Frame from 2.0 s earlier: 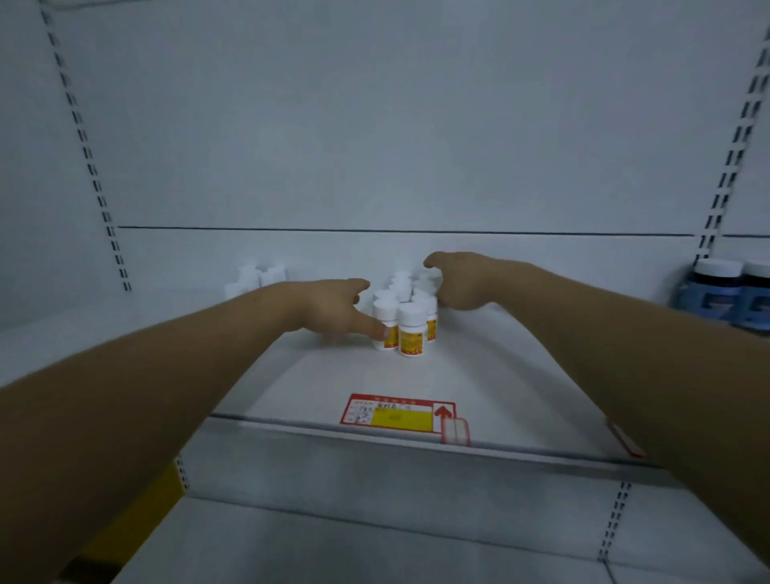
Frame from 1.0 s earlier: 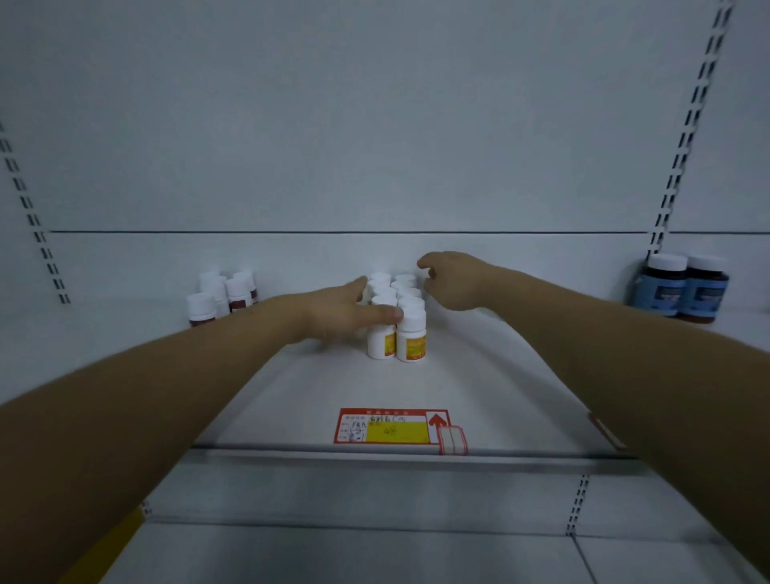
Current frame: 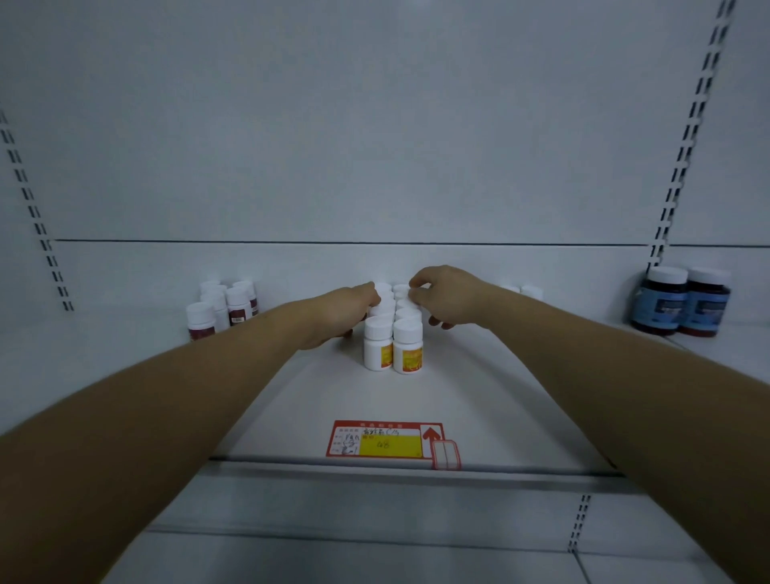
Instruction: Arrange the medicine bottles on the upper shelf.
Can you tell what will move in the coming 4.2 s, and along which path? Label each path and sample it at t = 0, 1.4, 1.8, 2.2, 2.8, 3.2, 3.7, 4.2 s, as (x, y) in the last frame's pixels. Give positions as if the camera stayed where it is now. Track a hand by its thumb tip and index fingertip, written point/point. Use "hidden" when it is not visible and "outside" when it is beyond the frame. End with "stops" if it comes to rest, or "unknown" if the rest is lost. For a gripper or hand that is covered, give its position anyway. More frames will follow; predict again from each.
left hand: (377, 291)/(377, 300) (378, 359)/(380, 323) (383, 345)/(383, 327) (388, 350)/(369, 305) (378, 285)/(377, 294) (375, 290)/(377, 295) (383, 296)/(378, 276) (404, 328)/(388, 287)
right hand: (412, 286)/(410, 284) (409, 298)/(403, 301) (407, 321)/(407, 303) (413, 298)/(413, 287) (419, 292)/(407, 288) (421, 291)/(416, 296) (418, 279)/(410, 272) (408, 285)/(406, 289)

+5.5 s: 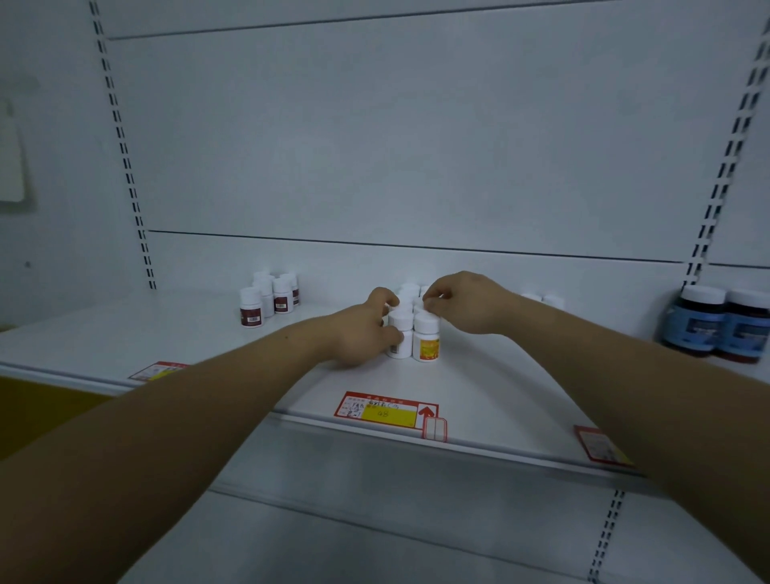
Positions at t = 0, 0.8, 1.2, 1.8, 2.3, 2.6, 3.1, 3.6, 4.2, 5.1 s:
white bottle with dark red label: (250, 307) (250, 307) (250, 307) (266, 308) (266, 298) stops
white bottle with dark red label: (263, 297) (263, 297) (263, 297) (256, 297) (250, 296) (256, 293) (254, 292) stops
left hand: (400, 333)/(396, 303) (296, 307)/(298, 279) (227, 315)/(231, 283) (265, 301)/(275, 282) (250, 293)/(255, 264) (255, 292)/(264, 270) (252, 300)/(266, 277) (258, 298)/(263, 263) (250, 300)/(254, 273) (247, 297)/(258, 273)
right hand: (425, 296)/(423, 299) (350, 274)/(357, 260) (277, 283)/(294, 263) (279, 288)/(288, 276) (272, 291)/(276, 269) (257, 291)/(272, 276) (266, 286)/(282, 274) (274, 292)/(289, 273) (266, 279)/(276, 267) (272, 280)/(270, 270)

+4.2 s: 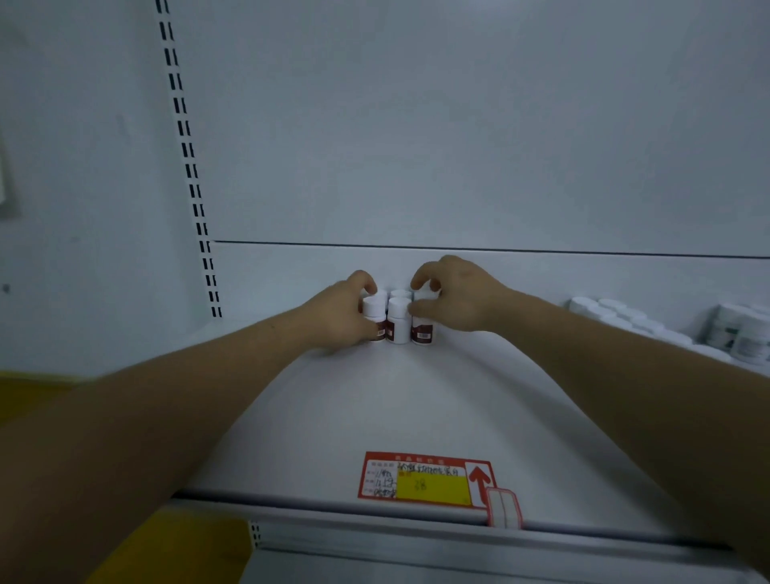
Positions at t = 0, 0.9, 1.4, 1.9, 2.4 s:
left hand: (382, 331)/(375, 294) (376, 326)/(381, 294) (388, 332)/(367, 277) (386, 330)/(376, 292) (376, 332)/(341, 283)
right hand: (409, 303)/(410, 285) (414, 303)/(404, 290) (426, 305)/(424, 285) (432, 318)/(428, 298) (431, 313)/(437, 292)

